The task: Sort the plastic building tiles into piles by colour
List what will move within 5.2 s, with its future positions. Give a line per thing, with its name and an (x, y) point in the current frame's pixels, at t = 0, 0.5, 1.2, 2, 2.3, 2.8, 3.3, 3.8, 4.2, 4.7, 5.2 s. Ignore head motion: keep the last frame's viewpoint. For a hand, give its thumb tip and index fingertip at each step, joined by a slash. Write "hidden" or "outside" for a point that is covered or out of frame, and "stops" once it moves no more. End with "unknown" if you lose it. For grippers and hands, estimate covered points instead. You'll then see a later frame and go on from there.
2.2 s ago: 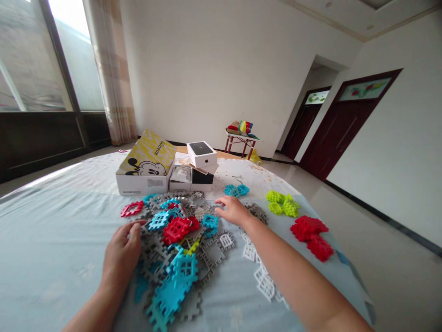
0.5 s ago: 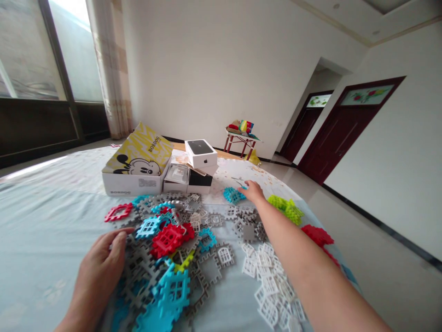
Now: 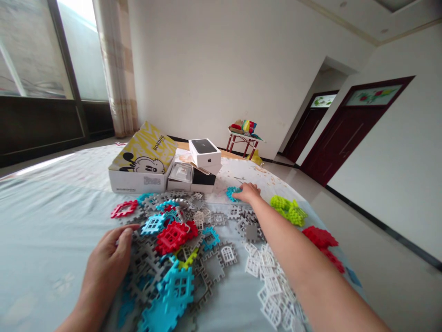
blue frame tile: (210, 239) (210, 239) (210, 239) (217, 235) (223, 223) (236, 192) stops
red window tile: (172, 237) (172, 237) (172, 237) (172, 237) (172, 237) (172, 237) (173, 240) (191, 242) (195, 262) (202, 268) (207, 285)
red window tile: hidden hidden hidden hidden hidden hidden hidden (182, 241) (188, 241) (201, 246) (204, 247)
right hand: (234, 195)/(241, 189) (230, 185)/(238, 182) (219, 245)/(206, 236) (219, 248)/(210, 227) (223, 234)/(217, 215) (233, 185)/(239, 180) (186, 245)/(173, 230) (195, 251)/(192, 234) (202, 267)/(204, 240) (200, 299)/(202, 256) (219, 312)/(207, 292)

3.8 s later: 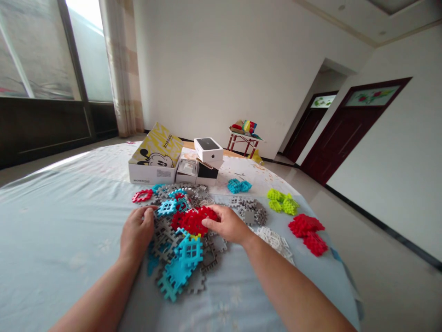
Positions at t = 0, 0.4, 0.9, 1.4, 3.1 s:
red window tile: (199, 220) (202, 236) (208, 241) (212, 253) (304, 228)
red window tile: (191, 220) (196, 221) (207, 225) stops
right hand: (203, 224)/(200, 213) (209, 236)/(209, 218) (207, 258)/(208, 229) (221, 269)/(213, 255) (297, 227)/(296, 218)

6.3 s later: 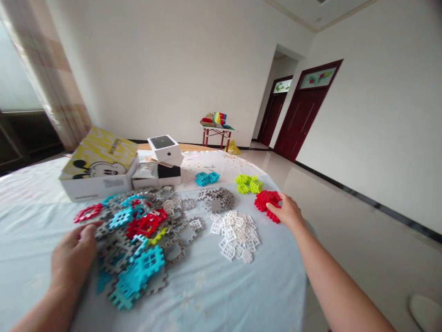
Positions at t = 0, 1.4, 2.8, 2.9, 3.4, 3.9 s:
grey frame tile: (174, 251) (212, 196) stops
white arched window piece: (195, 224) (195, 224) (183, 241) (173, 249) (166, 271) (166, 271)
left hand: (92, 228)/(101, 224) (94, 228)/(104, 224) (95, 228)/(104, 225) (95, 228)/(104, 225) (93, 228)/(102, 223) (160, 240)/(169, 218)
right hand: (268, 203)/(275, 192) (215, 195)/(215, 190) (190, 248)/(170, 231) (189, 248)/(169, 233) (188, 244)/(188, 220) (192, 246)/(191, 218)

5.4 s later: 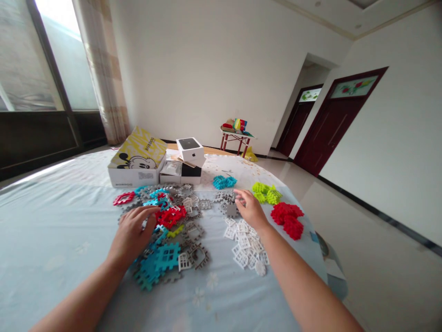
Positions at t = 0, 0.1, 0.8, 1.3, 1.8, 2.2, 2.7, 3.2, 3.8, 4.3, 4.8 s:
grey frame tile: (200, 257) (200, 257) (203, 232) (237, 196) hidden hidden hidden hidden hidden hidden hidden
grey window tile: (205, 204) (205, 204) (205, 204) (205, 204) (204, 204) (206, 203) (230, 194) (230, 194) hidden hidden hidden
white window piece: hidden hidden hidden hidden hidden hidden hidden (193, 201) (191, 203) (190, 203) (180, 216)
left hand: (157, 217)/(162, 211) (157, 217)/(162, 212) (159, 217)/(163, 212) (158, 217)/(163, 212) (131, 212)/(137, 207) (128, 213)/(135, 209) (129, 213)/(135, 208) (129, 212)/(134, 207) (203, 201)/(198, 200) (194, 203)/(191, 203) (186, 210)/(182, 213)
right hand: (236, 202)/(231, 192) (224, 216)/(219, 207) (214, 229)/(209, 226) (246, 188)/(245, 186) (208, 208)/(203, 203) (207, 201)/(205, 202) (244, 183)/(241, 182) (231, 210)/(226, 208) (255, 208)/(251, 205) stops

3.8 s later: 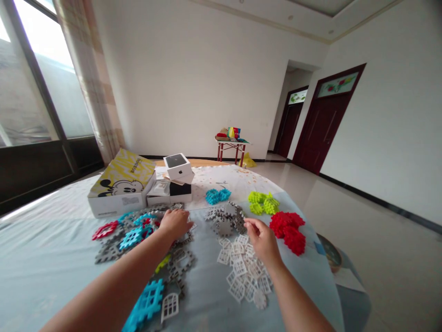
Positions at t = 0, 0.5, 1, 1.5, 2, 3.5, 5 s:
white window piece: (180, 226) (181, 226) (169, 243) (210, 243) (226, 255) stops
white window piece: hidden hidden (184, 225) (184, 225) (184, 225) (225, 238) (227, 243)
grey frame tile: hidden hidden (184, 240) (184, 240) (184, 240) hidden (191, 234)
left hand: (194, 222)/(189, 220) (185, 225)/(183, 225) (175, 235)/(171, 239) (219, 235)/(207, 248) unknown

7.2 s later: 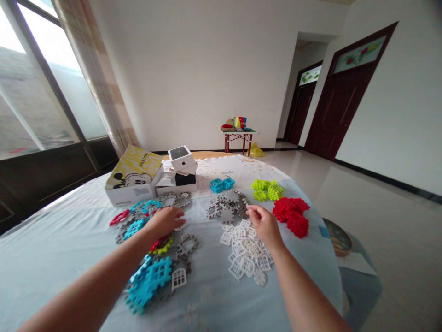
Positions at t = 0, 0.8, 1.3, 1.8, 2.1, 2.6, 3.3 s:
white window piece: (180, 226) (210, 223) (227, 235) stops
grey frame tile: (189, 243) (189, 243) (189, 242) (189, 241) (190, 227) (215, 201) (219, 205)
left hand: (185, 220)/(184, 218) (210, 219)/(210, 223) (202, 239)/(200, 234) (192, 249)/(191, 235) (193, 235)/(192, 220) (218, 205)/(211, 197) (188, 240)/(188, 233)

